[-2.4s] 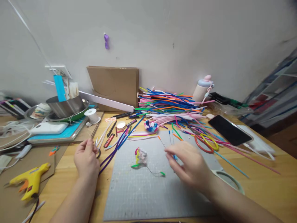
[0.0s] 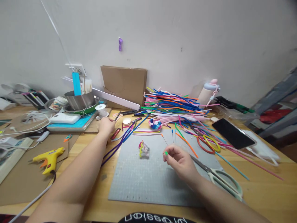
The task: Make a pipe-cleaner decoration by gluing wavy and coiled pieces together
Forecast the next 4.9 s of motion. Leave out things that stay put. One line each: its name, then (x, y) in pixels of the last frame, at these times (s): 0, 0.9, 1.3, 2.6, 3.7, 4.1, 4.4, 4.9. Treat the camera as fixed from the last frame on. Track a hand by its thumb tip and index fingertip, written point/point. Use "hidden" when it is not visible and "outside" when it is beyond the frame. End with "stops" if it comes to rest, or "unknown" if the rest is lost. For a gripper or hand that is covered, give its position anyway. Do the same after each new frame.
black pen: hidden (153, 164) (148, 170) (150, 163) (151, 174) (149, 173) stops
green-ended pipe cleaner piece: (166, 154) (155, 158) (154, 163) (155, 163) (169, 158) (160, 160) (160, 156) (162, 154)
right hand: (164, 153)/(165, 156) (163, 160)/(157, 158) (159, 163)/(153, 163) (161, 161)/(155, 161) (169, 157)/(166, 156) (165, 159)/(160, 158) (165, 156)/(160, 155) (166, 155)/(162, 155)

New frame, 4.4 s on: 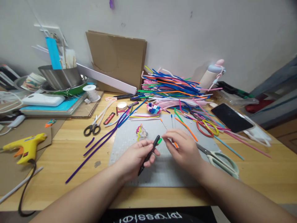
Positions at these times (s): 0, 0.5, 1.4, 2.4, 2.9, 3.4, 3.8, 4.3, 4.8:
black pen: (149, 155) (149, 157) (148, 160) (148, 160) (157, 155) (147, 146) (153, 157) (146, 145) (151, 149)
green-ended pipe cleaner piece: (160, 141) (162, 138) (156, 147) (156, 150) (158, 154) (152, 146) (160, 158) (152, 144) (156, 149)
left hand: (157, 145)/(157, 146) (157, 146)/(160, 147) (158, 149)/(157, 149) (160, 152)/(157, 157) (162, 158)/(161, 159) (151, 147)/(153, 145) (158, 159)/(162, 159) (151, 146)/(154, 144) (156, 151)/(159, 150)
right hand: (166, 140)/(162, 139) (167, 139)/(164, 138) (164, 144)/(157, 144) (165, 147)/(159, 147) (164, 146)/(161, 150) (163, 155)/(156, 156) (162, 148)/(157, 152) (161, 154)/(156, 151) (160, 147)/(159, 151)

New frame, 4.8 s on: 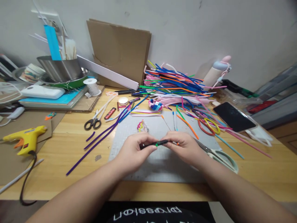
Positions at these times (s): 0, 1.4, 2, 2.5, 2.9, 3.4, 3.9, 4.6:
black pen: (152, 145) (152, 150) (155, 154) (157, 147) (158, 143) (158, 143) (153, 159) (150, 155)
green-ended pipe cleaner piece: (157, 144) (158, 140) (161, 145) (160, 144) (160, 140) (161, 139) (161, 146) (153, 155)
left hand: (157, 147)/(160, 145) (158, 145)/(159, 145) (162, 150)/(161, 149) (165, 148)/(157, 147) (163, 147)/(156, 143) (162, 148)/(157, 140) (162, 143)/(159, 142) (161, 147)/(156, 148)
right hand: (162, 143)/(160, 147) (165, 142)/(164, 143) (163, 143)/(161, 148) (160, 141)/(159, 143) (164, 139)/(157, 139) (163, 142)/(159, 130) (162, 138)/(163, 139) (164, 135)/(164, 137)

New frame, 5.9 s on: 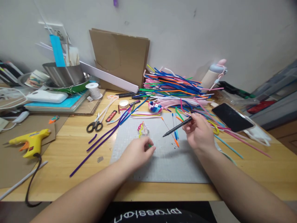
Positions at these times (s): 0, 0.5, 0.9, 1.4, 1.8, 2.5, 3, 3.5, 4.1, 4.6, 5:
black pen: (178, 127) (163, 140) (148, 128) (152, 132) (150, 139) (153, 145) (157, 144) (157, 144) (163, 151) (160, 146) (158, 149)
orange-ended pipe cleaner piece: (170, 132) (170, 132) (170, 132) (163, 127) (175, 113) (158, 144) (160, 141) (160, 141) (163, 148) (162, 143) (161, 146)
left hand: (156, 149)/(154, 149) (155, 141)/(156, 140) (150, 134)/(153, 137) (154, 138)/(156, 141) (154, 142)/(156, 139) (153, 137)/(158, 145) (158, 145)/(158, 150) (158, 146)/(157, 152) (161, 155)/(161, 158) (160, 150)/(159, 150) (156, 151)/(156, 154)
right hand: (191, 115)/(193, 119) (176, 123)/(178, 127) (173, 123)/(174, 119) (169, 128)/(165, 124) (178, 121)/(170, 118) (170, 138)/(161, 140) (168, 139)/(160, 142) (168, 139)/(160, 142) (165, 145)/(162, 149) (170, 138)/(163, 141) (170, 143)/(164, 144)

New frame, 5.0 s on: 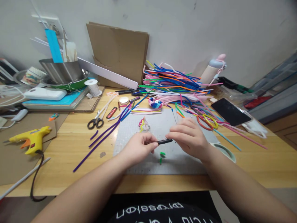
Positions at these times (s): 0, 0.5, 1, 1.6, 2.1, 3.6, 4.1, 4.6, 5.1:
black pen: (160, 142) (154, 137) (158, 143) (162, 145) (158, 134) (164, 146) (162, 143) (155, 131) (152, 132)
orange-ended pipe cleaner piece: (163, 139) (160, 135) (163, 139) (164, 139) (161, 136) (160, 145) (159, 143) (157, 133) (155, 137)
left hand: (157, 144)/(158, 147) (157, 139)/(158, 142) (159, 145)/(160, 146) (162, 148)/(161, 150) (158, 138)/(158, 140) (162, 149)/(162, 152) (162, 145)/(160, 149) (157, 136)/(154, 136) (152, 135)/(154, 136)
right hand: (172, 136)/(166, 137) (167, 136)/(163, 135) (169, 134)/(167, 137) (168, 133)/(166, 135) (165, 136)/(163, 138) (166, 144)/(161, 146) (165, 146)/(161, 143) (161, 135)/(159, 135) (162, 144)/(158, 146)

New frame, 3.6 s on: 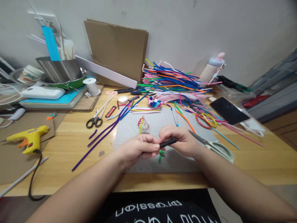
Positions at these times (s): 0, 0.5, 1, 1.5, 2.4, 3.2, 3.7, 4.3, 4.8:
black pen: (162, 145) (161, 142) (154, 130) (151, 131) (155, 130) (156, 144) (153, 130) (156, 145) (158, 134)
orange-ended pipe cleaner piece: (159, 144) (158, 142) (156, 131) (154, 136) (157, 132) (161, 143) (155, 131) (158, 145) (159, 133)
left hand: (161, 148)/(161, 151) (161, 144)/(159, 147) (156, 134)/(153, 135) (151, 134)/(152, 135) (156, 134)/(155, 134) (157, 147)/(162, 146) (154, 132)/(153, 135) (153, 147)/(156, 148) (158, 136)/(158, 140)
right hand: (165, 143)/(160, 145) (163, 145)/(160, 141) (160, 134)/(158, 134) (160, 143)/(157, 145) (163, 138)/(161, 141) (162, 142)/(162, 144) (160, 136)/(157, 138) (159, 143)/(161, 145) (164, 135)/(164, 135)

